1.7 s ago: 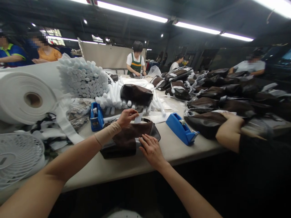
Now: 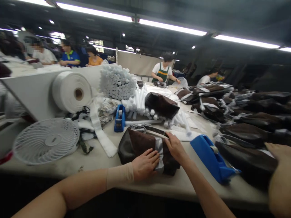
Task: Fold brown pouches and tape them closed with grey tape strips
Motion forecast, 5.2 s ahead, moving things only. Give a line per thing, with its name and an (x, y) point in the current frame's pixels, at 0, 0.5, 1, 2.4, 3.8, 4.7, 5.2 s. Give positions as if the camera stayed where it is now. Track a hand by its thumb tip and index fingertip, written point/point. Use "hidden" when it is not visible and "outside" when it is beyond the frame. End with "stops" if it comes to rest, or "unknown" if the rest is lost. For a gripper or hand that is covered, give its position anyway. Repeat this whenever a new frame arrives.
brown leather pouch: (149, 151) (145, 147) (140, 147) hidden (144, 148) stops
translucent white wrapping strip: (159, 153) (160, 161) hidden hidden (158, 150) stops
left hand: (158, 172)/(161, 158) (158, 170)/(160, 157) (156, 166)/(163, 156) unknown
right hand: (164, 139)/(162, 132) (130, 118)/(130, 119) (118, 115)/(119, 116) (118, 118)/(122, 122) (160, 159)/(158, 159) (159, 161)/(157, 158) (160, 162)/(158, 157)

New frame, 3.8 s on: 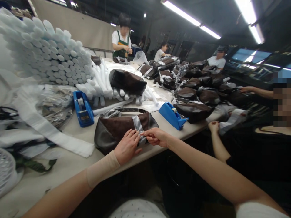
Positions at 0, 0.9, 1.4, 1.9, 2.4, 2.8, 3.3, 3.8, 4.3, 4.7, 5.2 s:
brown leather pouch: (126, 131) (125, 131) (125, 131) (126, 131) (127, 130) (127, 130) (132, 131) (133, 130) (135, 131) stops
translucent white wrapping strip: (139, 128) (138, 127) (139, 127) (138, 127) (139, 127) (142, 128) (143, 129) (143, 129) (145, 129) (143, 128) (143, 129)
right hand: (143, 134)/(141, 135) (143, 136)/(139, 134) (144, 136)/(140, 133) (145, 134)/(139, 133) (148, 134)/(140, 132) (153, 121)/(147, 118) (159, 123)/(158, 121) (156, 135)/(155, 135) (156, 137)/(155, 138) (155, 138)/(154, 137) (159, 137)/(158, 136)

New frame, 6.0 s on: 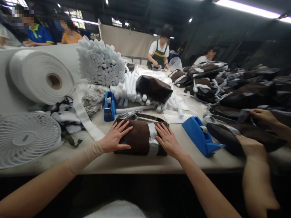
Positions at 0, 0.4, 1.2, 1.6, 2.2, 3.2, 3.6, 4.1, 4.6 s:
brown leather pouch: (141, 137) (141, 138) (144, 138) (144, 138) (144, 138) (144, 138) (144, 138) (147, 134) (160, 156)
translucent white wrapping strip: (153, 138) (152, 138) (158, 135) (158, 135) (158, 135) (158, 135) (158, 135) (164, 133) (180, 153)
translucent white wrapping strip: hidden hidden (94, 131) (86, 117) (122, 158) (147, 196) (182, 196) (147, 185) hidden
left hand: (130, 146)/(133, 126) (132, 150)/(131, 128) (125, 160)/(123, 142) (63, 146)/(76, 139) (123, 156)/(132, 150) outside (115, 152)/(117, 139) (127, 132)/(128, 133) (126, 154)/(129, 151)
right hand: (157, 135)/(155, 126) (157, 138)/(157, 127) (94, 129)/(98, 128) (86, 124)/(88, 129) (128, 201)/(125, 170) (150, 170)/(136, 171) (180, 175)/(171, 166) (144, 169)/(139, 168) unknown

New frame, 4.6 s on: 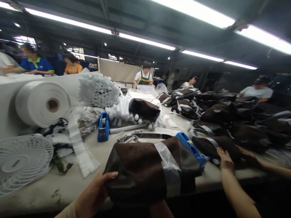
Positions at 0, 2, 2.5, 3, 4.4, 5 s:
brown leather pouch: (151, 171) (136, 162) (127, 160) (131, 163) stops
translucent white wrapping strip: (169, 167) (155, 159) (145, 156) (144, 159) (134, 157) (134, 157)
translucent white wrapping strip: hidden (126, 203) (120, 201) (123, 212) (119, 164) (121, 163)
left hand: (119, 172)/(122, 169) (126, 136)/(127, 136) (122, 133)/(123, 134) (121, 150)/(123, 151) (115, 159)/(118, 157) (120, 168)/(122, 169)

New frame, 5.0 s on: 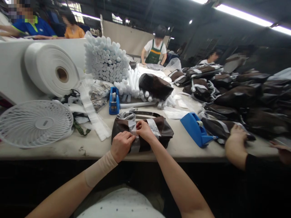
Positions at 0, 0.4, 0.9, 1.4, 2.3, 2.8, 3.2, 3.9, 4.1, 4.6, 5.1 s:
brown leather pouch: (142, 134) (142, 134) (142, 131) (142, 133) (140, 134) (140, 134) (142, 133) (142, 127) stops
left hand: (134, 137)/(136, 138) (133, 143)/(137, 140) (135, 148)/(137, 139) (136, 148)/(138, 140) (134, 148)/(138, 140) (134, 148)/(137, 140) (134, 146)/(137, 138) (135, 142)/(137, 135) stops
right hand: (137, 132)/(137, 127) (138, 125)/(137, 123) (143, 143)/(135, 139) (141, 124)/(133, 120) (161, 131)/(160, 122) (164, 132)/(160, 125) (139, 112)/(136, 113) unknown

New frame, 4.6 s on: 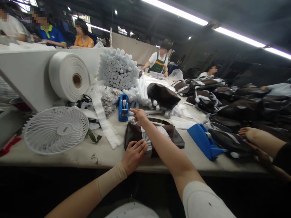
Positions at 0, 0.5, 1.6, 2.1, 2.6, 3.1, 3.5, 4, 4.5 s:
translucent white wrapping strip: (164, 133) (164, 133) (164, 133) (164, 133) (164, 133) (164, 133) (164, 133) (164, 133) (174, 134)
left hand: (147, 152)/(149, 145) (148, 153)/(150, 145) (148, 153)/(150, 146) (148, 154)/(150, 147) (148, 154)/(150, 148) (147, 154)/(150, 148) (147, 154)/(150, 148) (154, 155)/(150, 137) (158, 159)/(153, 134)
right hand: (129, 108)/(130, 111) (154, 137)/(151, 135) (149, 147)/(147, 145) (149, 150)/(146, 146) (153, 147)/(151, 136) (153, 150)/(147, 144) (152, 153)/(147, 143) (174, 132)/(170, 127) (165, 142)/(166, 128)

